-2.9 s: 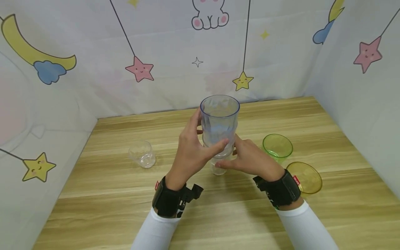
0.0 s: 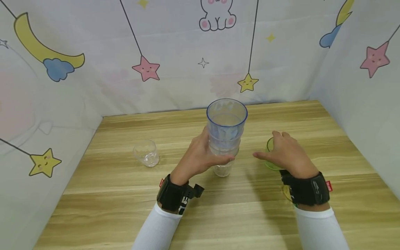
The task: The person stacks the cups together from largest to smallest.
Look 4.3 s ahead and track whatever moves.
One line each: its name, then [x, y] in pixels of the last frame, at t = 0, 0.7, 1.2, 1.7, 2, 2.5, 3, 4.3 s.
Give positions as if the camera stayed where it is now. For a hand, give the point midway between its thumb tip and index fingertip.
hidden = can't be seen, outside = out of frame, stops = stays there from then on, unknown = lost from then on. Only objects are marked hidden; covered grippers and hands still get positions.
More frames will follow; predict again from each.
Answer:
green translucent cup: [273, 153] [273, 153] [271, 149] [267, 145] [264, 144] [262, 141] [262, 138] [245, 133]
right hand: [259, 144] [267, 148] [265, 141] [259, 135] [258, 132] [259, 129] [260, 126] [268, 112]

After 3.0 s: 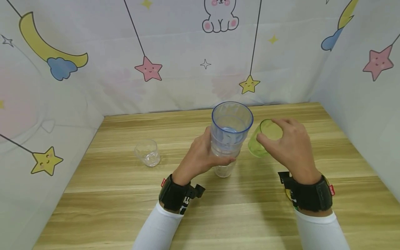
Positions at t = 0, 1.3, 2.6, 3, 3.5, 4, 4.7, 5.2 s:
green translucent cup: [267, 138] [273, 126] [282, 107] [284, 102] [281, 95] [265, 91] [233, 114] [234, 113]
right hand: [261, 127] [270, 114] [279, 94] [282, 88] [277, 81] [258, 79] [222, 103] [224, 107]

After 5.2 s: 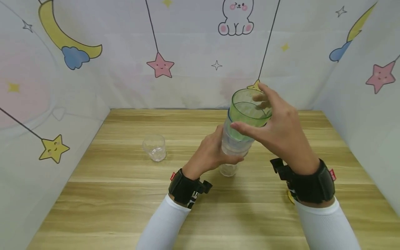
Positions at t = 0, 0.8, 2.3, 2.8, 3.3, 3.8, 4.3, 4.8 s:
right hand: [242, 106] [237, 129] [253, 154] [257, 158] [263, 160] [267, 161] [273, 164] [278, 165]

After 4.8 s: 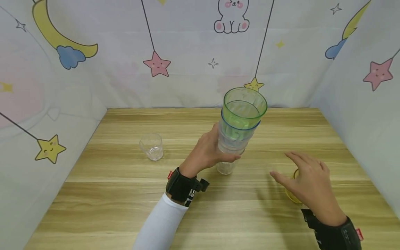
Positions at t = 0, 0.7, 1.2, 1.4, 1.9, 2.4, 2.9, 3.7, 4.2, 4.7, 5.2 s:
yellow translucent cup: [297, 187] [297, 187] [296, 185] [296, 185] [297, 181] [294, 174] [293, 164] [291, 151] [289, 143] [290, 134] [291, 128]
right hand: [274, 163] [277, 172] [282, 173] [283, 173] [286, 171] [283, 164] [283, 152] [282, 138] [280, 130] [281, 120] [283, 113]

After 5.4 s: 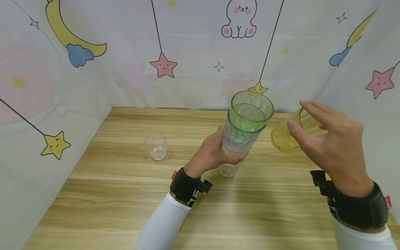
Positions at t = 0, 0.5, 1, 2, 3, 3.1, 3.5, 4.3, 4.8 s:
yellow translucent cup: [298, 129] [299, 122] [304, 113] [312, 97] [288, 81] [284, 80] [262, 93] [253, 102] [254, 101]
left hand: [234, 143] [234, 143] [233, 144] [234, 143] [233, 145] [233, 145] [233, 144] [235, 143] [225, 143]
right hand: [290, 114] [290, 106] [297, 94] [306, 73] [279, 62] [275, 62] [247, 80] [241, 91] [246, 95]

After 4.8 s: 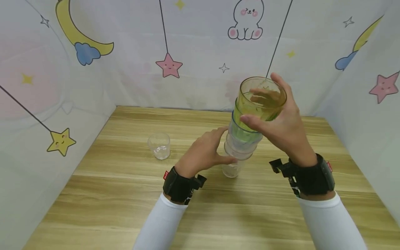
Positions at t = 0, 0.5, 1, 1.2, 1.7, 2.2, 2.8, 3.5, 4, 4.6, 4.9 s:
small clear cup: [159, 147] [159, 147] [159, 147] [159, 147] hidden hidden [167, 145] [168, 145] [172, 141] [178, 136] [183, 134]
left hand: [229, 144] [216, 142] [203, 142] [197, 140] [186, 139] [174, 134] [168, 137] [166, 138] [168, 133] [176, 128] [180, 127]
right hand: [252, 97] [242, 114] [236, 128] [235, 130] [234, 133] [233, 136] stops

